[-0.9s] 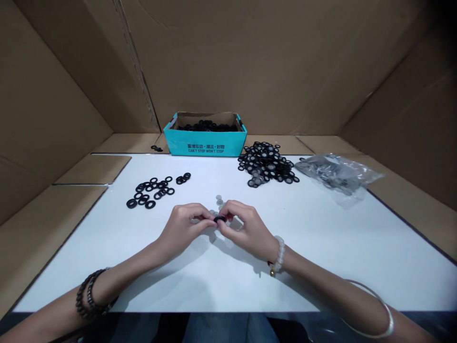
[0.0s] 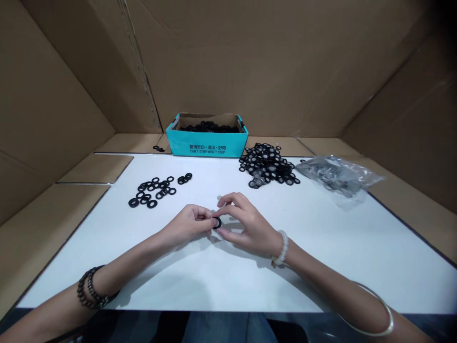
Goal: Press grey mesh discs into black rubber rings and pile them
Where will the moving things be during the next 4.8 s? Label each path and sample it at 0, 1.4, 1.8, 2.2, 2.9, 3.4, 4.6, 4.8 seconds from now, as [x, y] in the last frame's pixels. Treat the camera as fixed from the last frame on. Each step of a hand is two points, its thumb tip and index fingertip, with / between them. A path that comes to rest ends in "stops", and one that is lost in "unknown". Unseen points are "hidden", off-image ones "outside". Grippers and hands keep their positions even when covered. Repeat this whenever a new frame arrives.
black rubber ring with mesh: [216, 223] [243, 186] stops
black rubber ring: hidden [204, 192] [204, 192] [205, 192] [210, 200] [217, 209] [219, 215] [220, 211]
grey mesh disc: hidden hidden [229, 203] [228, 205] [227, 204] [218, 211] hidden hidden
left hand: [222, 222]/[215, 230] [206, 194]/[204, 195] [206, 193]/[205, 194] [207, 193]/[206, 194] [212, 202]/[211, 204] [216, 213]/[217, 214] [216, 217]/[218, 219] [220, 213]/[218, 216]
right hand: [219, 228]/[215, 219] [230, 210]/[226, 211] [230, 206]/[228, 205] [230, 206]/[232, 206] [229, 204]/[230, 205] [218, 209]/[220, 210] [220, 218]/[224, 225] [219, 215]/[225, 219]

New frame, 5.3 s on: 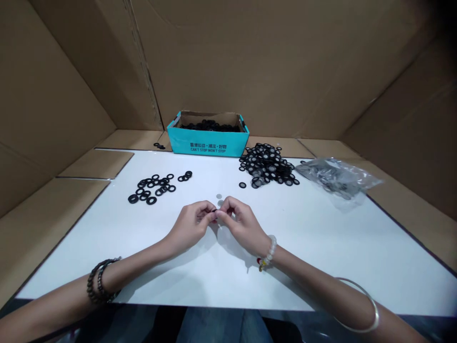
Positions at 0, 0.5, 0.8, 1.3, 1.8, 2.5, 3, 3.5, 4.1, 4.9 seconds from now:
black rubber ring: [216, 211] [215, 208] [215, 208] [214, 208] [218, 206] [220, 209] [216, 209] [216, 214] [256, 181] hidden
left hand: [219, 212]/[219, 219] [214, 208]/[213, 211] [221, 210]/[214, 213] [218, 210]/[213, 212] [216, 208]/[217, 210] [220, 212]/[218, 213] [220, 211]/[216, 214] [218, 213]/[218, 215] [184, 178]/[184, 175] [186, 178]/[181, 176]
right hand: [218, 210]/[224, 217] [217, 211]/[223, 220] [220, 208]/[224, 218] [218, 212]/[226, 224] [222, 204]/[224, 218] [222, 203]/[226, 219] [220, 207]/[225, 221] [220, 216]/[211, 208] [258, 181]/[255, 178] [224, 205]/[222, 204]

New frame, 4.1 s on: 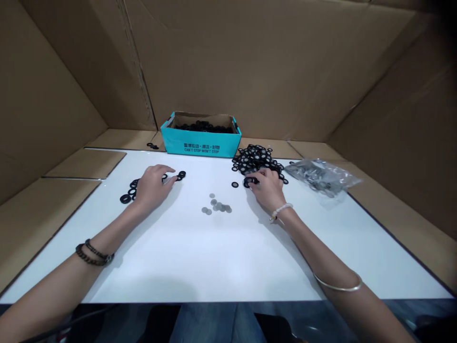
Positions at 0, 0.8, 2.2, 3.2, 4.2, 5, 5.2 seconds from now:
black rubber ring: [176, 178] [176, 177] [209, 202] [210, 205] stops
left hand: [179, 178]/[179, 175] [180, 178]/[176, 176] [212, 207]/[206, 207] [209, 207]/[206, 207] [203, 198]/[204, 199] [210, 207]/[209, 212] [208, 207]/[207, 212]
right hand: [250, 181]/[248, 178] [218, 204]/[216, 204] [210, 206]/[211, 205] [213, 208]/[213, 213] stops

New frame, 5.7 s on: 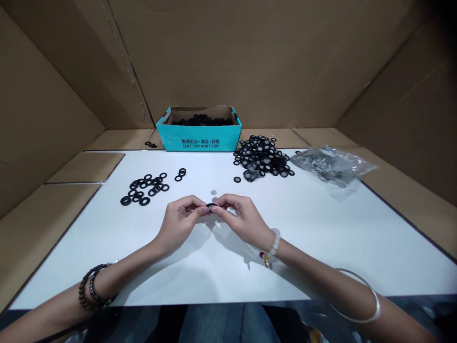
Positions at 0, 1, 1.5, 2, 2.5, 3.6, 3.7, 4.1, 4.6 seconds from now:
black rubber ring: [211, 206] [213, 209] [210, 208] [208, 210] [209, 213] [211, 214] [211, 211] [208, 215] [210, 210]
left hand: [208, 208]/[208, 213] [211, 211]/[210, 215] [213, 209]/[212, 214] [207, 210]/[208, 214] [215, 216]/[214, 219] [214, 214]/[213, 218] [213, 212]/[213, 218] [214, 215]/[211, 218] [210, 210]/[210, 210]
right hand: [214, 208]/[213, 213] [214, 210]/[216, 217] [211, 209]/[221, 218] [212, 214]/[220, 224] [214, 209]/[220, 220] [212, 210]/[220, 223] [214, 209]/[221, 221] [212, 212]/[222, 225] [214, 207]/[222, 221]

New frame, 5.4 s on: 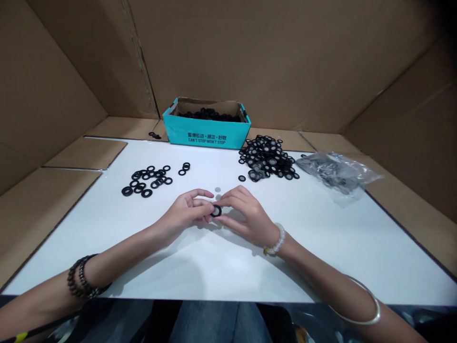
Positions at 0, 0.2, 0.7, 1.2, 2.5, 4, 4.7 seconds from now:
black rubber ring: [216, 211] [216, 215] [216, 217] [224, 189] hidden hidden hidden
grey mesh disc: [216, 211] [216, 215] [216, 217] [224, 189] hidden hidden hidden
black rubber ring: [169, 181] [169, 181] [169, 181] [169, 181] [191, 187] [217, 206] [217, 207]
left hand: [217, 208]/[214, 199] [220, 214]/[216, 203] [220, 215]/[204, 202] [207, 194]/[197, 186] [195, 185]/[189, 183] [212, 207]/[214, 209] [223, 208]/[217, 210]
right hand: [216, 218]/[215, 210] [214, 223]/[215, 214] [213, 220]/[220, 215] [227, 193]/[229, 189] [238, 201]/[238, 203] [218, 208]/[219, 213] [216, 211]/[223, 217]

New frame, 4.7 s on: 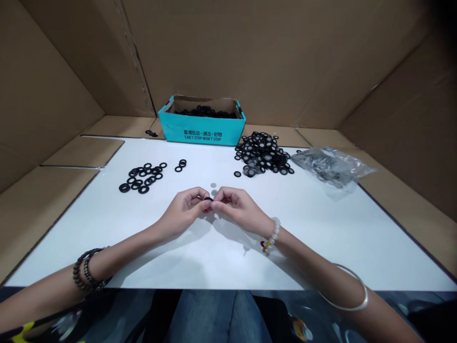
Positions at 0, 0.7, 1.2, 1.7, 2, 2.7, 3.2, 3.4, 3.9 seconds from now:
black rubber ring: [209, 199] [208, 199] [206, 201] [207, 204] [208, 205] [247, 172] hidden hidden hidden
black rubber ring: [159, 176] [159, 176] [159, 176] [159, 176] [159, 176] [159, 171] [160, 168] [160, 167] [201, 187]
left hand: [216, 201]/[211, 204] [212, 199]/[208, 201] [212, 207]/[207, 206] [214, 207]/[211, 209] [211, 205]/[215, 208] [170, 177]/[166, 177] [156, 174]/[157, 178] [161, 168]/[163, 170] [201, 186]/[199, 189]
right hand: [210, 204]/[216, 210] [215, 198]/[218, 208] [212, 204]/[216, 215] [214, 204]/[216, 213] [215, 206]/[204, 201] [251, 174]/[247, 169] [226, 195]/[225, 196] [225, 195]/[225, 197] [225, 190]/[223, 195]

